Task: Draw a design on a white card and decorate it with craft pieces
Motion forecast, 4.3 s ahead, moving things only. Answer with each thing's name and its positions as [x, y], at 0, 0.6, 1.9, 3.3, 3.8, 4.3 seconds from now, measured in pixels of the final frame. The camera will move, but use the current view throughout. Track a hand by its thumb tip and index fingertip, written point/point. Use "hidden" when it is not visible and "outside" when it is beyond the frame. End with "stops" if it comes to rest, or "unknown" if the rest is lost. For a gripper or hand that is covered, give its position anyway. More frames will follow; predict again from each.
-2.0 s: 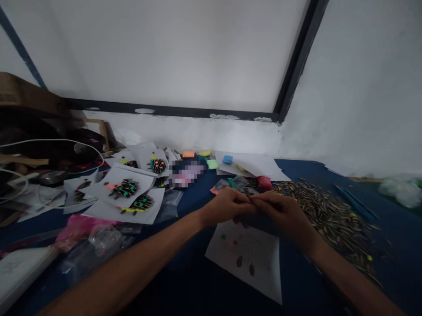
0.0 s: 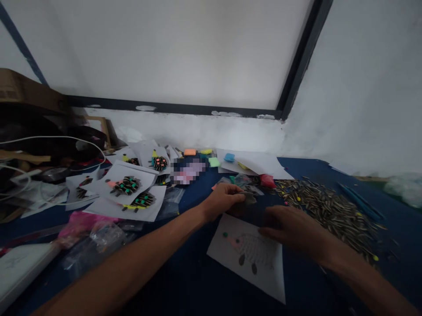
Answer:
white card with hedgehog drawing: [250, 253] [246, 234] stops
flat piece of gray-brown clay: [248, 199] [241, 185] [253, 202] [253, 205] [257, 202] [258, 202]
left hand: [246, 197]/[248, 198] [242, 185]/[244, 186] [254, 195]/[255, 199] [257, 197]/[254, 197] [261, 204]/[256, 199] [261, 213]/[257, 208]
right hand: [263, 226]/[268, 228] [259, 212]/[258, 219] [251, 204]/[257, 211] [256, 201]/[255, 212] [260, 197]/[260, 207] [263, 194]/[265, 206]

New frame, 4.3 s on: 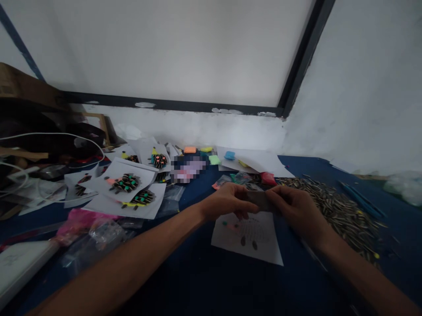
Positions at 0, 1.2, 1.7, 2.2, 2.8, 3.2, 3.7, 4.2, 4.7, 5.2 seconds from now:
left hand: [262, 211]/[259, 206] [260, 198]/[258, 206] [257, 202]/[256, 203] [262, 205]/[262, 204] [262, 205]/[265, 208] [263, 205]/[264, 206] [261, 198]/[261, 205] [261, 195]/[258, 200] [255, 196]/[251, 198] [256, 198]/[251, 199]
right hand: [265, 192]/[267, 204] [265, 190]/[271, 204] [264, 194]/[264, 194] [261, 197]/[259, 198] [262, 196]/[259, 198] [264, 194]/[258, 196] [265, 190]/[262, 189] [262, 198]/[267, 202] [260, 204]/[269, 214] [261, 204]/[269, 214]

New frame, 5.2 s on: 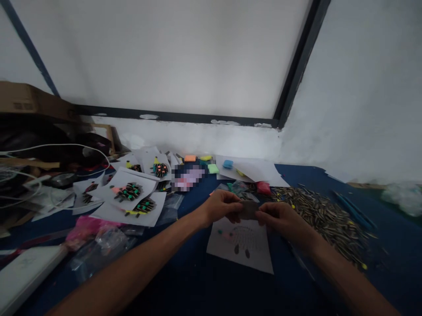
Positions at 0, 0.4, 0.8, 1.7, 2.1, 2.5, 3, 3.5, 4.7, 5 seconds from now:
flat piece of gray-brown clay: [249, 211] [246, 211] [250, 213] [250, 213] [250, 214] [249, 214] [249, 232] [246, 232] [247, 238] [247, 238]
left hand: [248, 207]/[244, 208] [246, 207]/[241, 208] [246, 209]/[247, 211] [250, 204]/[248, 209] [249, 204]/[247, 209] [249, 205]/[248, 211] [230, 212]/[239, 215] [229, 215]/[239, 217] stops
right hand: [252, 214]/[260, 223] [252, 212]/[253, 219] [251, 215]/[258, 226] [254, 208]/[246, 208] [255, 206]/[253, 210] [254, 207]/[251, 209] [248, 222]/[253, 230] [245, 222]/[251, 231] [252, 229]/[248, 231] [255, 230]/[248, 234]

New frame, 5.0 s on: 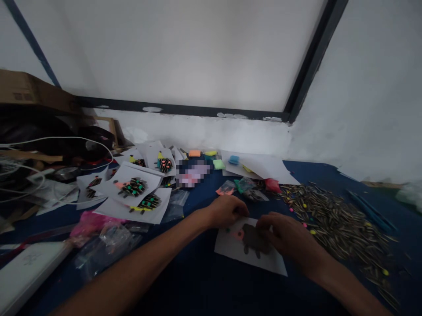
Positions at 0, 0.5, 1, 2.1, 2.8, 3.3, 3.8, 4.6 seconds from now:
right hand: [266, 230]/[257, 234] [271, 225]/[259, 228] [282, 245]/[259, 242] [256, 231]/[242, 230] [257, 234]/[242, 232] [257, 233]/[241, 226] unknown

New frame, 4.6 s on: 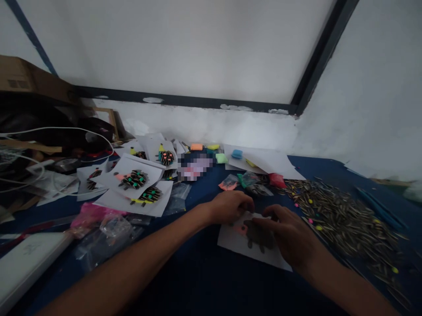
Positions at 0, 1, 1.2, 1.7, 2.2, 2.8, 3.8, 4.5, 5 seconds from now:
white card with hedgehog drawing: [255, 238] [255, 238] [255, 238] [254, 238] [251, 227] [249, 223] stops
flat piece of gray-brown clay: [259, 233] [258, 234] [259, 234] [259, 234] [256, 223] stops
left hand: [242, 209]/[252, 213] [241, 210]/[248, 218] [241, 210]/[248, 218] [241, 210]/[244, 211] [241, 200]/[242, 204] [239, 197]/[240, 201] [256, 238]/[263, 208] [255, 239]/[262, 219] [255, 239]/[263, 218]
right hand: [271, 226]/[251, 222] [279, 234]/[256, 227] [284, 240]/[258, 228] [284, 236]/[257, 222] [275, 223]/[256, 215] [278, 225]/[256, 216] [283, 229]/[261, 224] [266, 225]/[263, 221] [276, 219]/[273, 226]

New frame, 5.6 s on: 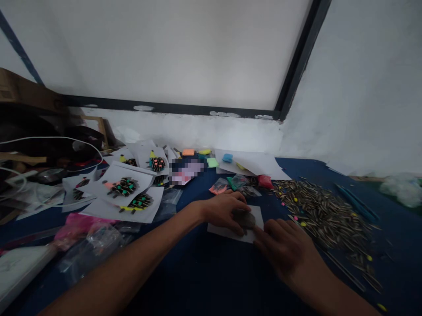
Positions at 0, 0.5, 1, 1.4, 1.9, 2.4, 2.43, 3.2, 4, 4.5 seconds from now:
left hand: [243, 237]/[253, 215] [243, 237]/[252, 215] [238, 233]/[251, 213] [230, 220]/[250, 210] [228, 227]/[251, 210] stops
right hand: [258, 235]/[255, 238] [260, 231]/[253, 230] [258, 235]/[247, 229] [257, 235]/[245, 227] [251, 237]/[239, 228] [246, 227]/[234, 225] [246, 228]/[234, 225] [240, 227]/[232, 228] [239, 228]/[228, 224] [240, 226]/[232, 222]

